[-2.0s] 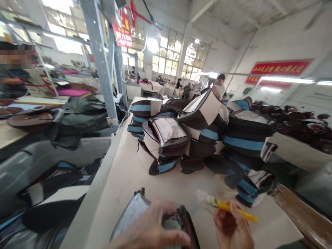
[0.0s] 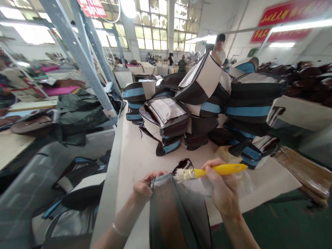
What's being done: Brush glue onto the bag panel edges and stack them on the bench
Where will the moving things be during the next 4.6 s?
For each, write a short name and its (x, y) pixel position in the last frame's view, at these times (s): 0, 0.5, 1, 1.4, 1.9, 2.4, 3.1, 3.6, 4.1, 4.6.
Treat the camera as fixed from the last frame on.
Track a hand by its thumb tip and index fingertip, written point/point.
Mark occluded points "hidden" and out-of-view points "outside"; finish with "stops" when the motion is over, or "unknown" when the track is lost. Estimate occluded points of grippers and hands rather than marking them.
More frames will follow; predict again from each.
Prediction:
yellow-handled glue brush: (210, 171) (192, 172) (216, 168) (217, 174) (202, 180) (193, 183) (206, 180) (204, 174) (262, 175) (251, 176)
black bag panel with blue patterned lining: (177, 211) (170, 214) (161, 209) (156, 205) (153, 215) (151, 217) (149, 215) (156, 214) (165, 209) (173, 204)
left hand: (151, 193)/(155, 186) (144, 190)/(148, 186) (148, 167)/(148, 178) (171, 174)/(172, 173) (182, 180)/(182, 185) (170, 186)/(180, 184) (182, 188)/(180, 188) (178, 197)/(173, 192) unknown
right hand: (207, 166)/(206, 170) (187, 171)/(184, 174) (215, 163)/(213, 166) (215, 169)/(213, 171) (200, 176)/(198, 179) (190, 181)/(187, 183) (206, 178)/(205, 178) (202, 171)/(201, 173) (260, 168)/(259, 173) (247, 173)/(247, 176)

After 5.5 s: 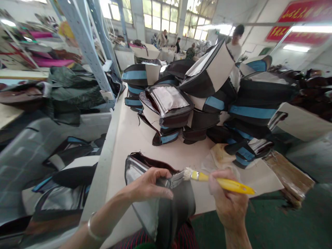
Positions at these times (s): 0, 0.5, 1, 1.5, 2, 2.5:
yellow-handled glue brush: (218, 181) (211, 188) (192, 189) (204, 178) (204, 175) (194, 180)
left hand: (174, 196)/(170, 188) (177, 195)/(172, 187) (183, 195)/(174, 174) (175, 191)/(175, 186) (143, 200)/(147, 191) (147, 201)/(143, 193)
right hand: (211, 177)/(210, 179) (203, 183)/(201, 187) (188, 186)/(185, 192) (203, 174)/(203, 178) (201, 171)/(201, 172) (190, 176)/(190, 181)

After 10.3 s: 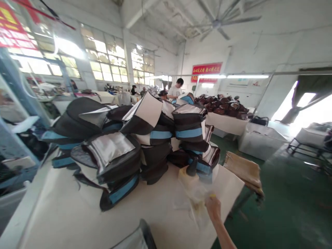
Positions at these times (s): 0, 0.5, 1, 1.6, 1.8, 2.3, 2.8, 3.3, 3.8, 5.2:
yellow-handled glue brush: (210, 198) (204, 206) (192, 230) outside outside outside outside outside outside outside
right hand: (205, 189)/(206, 195) (201, 201)/(200, 201) (175, 226)/(186, 230) outside outside outside outside/(195, 248) outside outside outside

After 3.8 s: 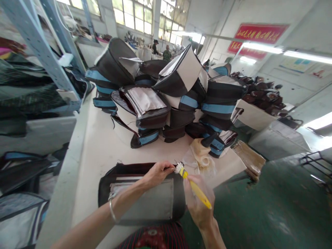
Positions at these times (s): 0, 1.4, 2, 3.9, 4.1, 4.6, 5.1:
yellow-handled glue brush: (193, 185) (193, 173) (195, 179) (170, 173) (167, 169) (166, 163) (154, 165)
dark bag panel with grey pocket: (143, 194) (148, 191) (152, 188) (82, 218) (95, 208) (102, 211) (98, 219)
left hand: (175, 169)/(175, 173) (167, 182)/(166, 178) (171, 184)/(170, 179) (91, 182)/(92, 177) (115, 178)/(114, 172) (137, 168)/(140, 169) (132, 171)/(136, 173)
right hand: (187, 180)/(185, 178) (189, 174)/(187, 176) (191, 172)/(189, 176) (165, 171)/(164, 174) (164, 168)/(163, 167) (162, 162)/(163, 163) (151, 162)/(153, 165)

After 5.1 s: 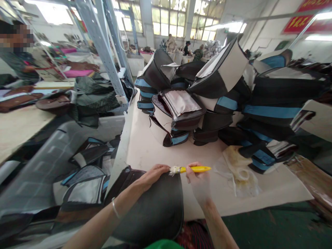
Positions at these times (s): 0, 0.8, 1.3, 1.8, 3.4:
yellow-handled glue brush: (190, 169) (214, 179) (209, 176) (206, 173) (216, 182)
dark bag panel with grey pocket: (145, 206) (160, 199) (163, 200) (163, 199) (180, 204)
left hand: (169, 170)/(171, 172) (194, 184)/(182, 187) (189, 188)/(188, 184) (188, 189)/(188, 182) (160, 188)/(157, 185)
right hand: (188, 166)/(188, 169) (213, 175)/(211, 179) (206, 172)/(206, 177) (203, 172)/(202, 176) (210, 180)/(210, 180)

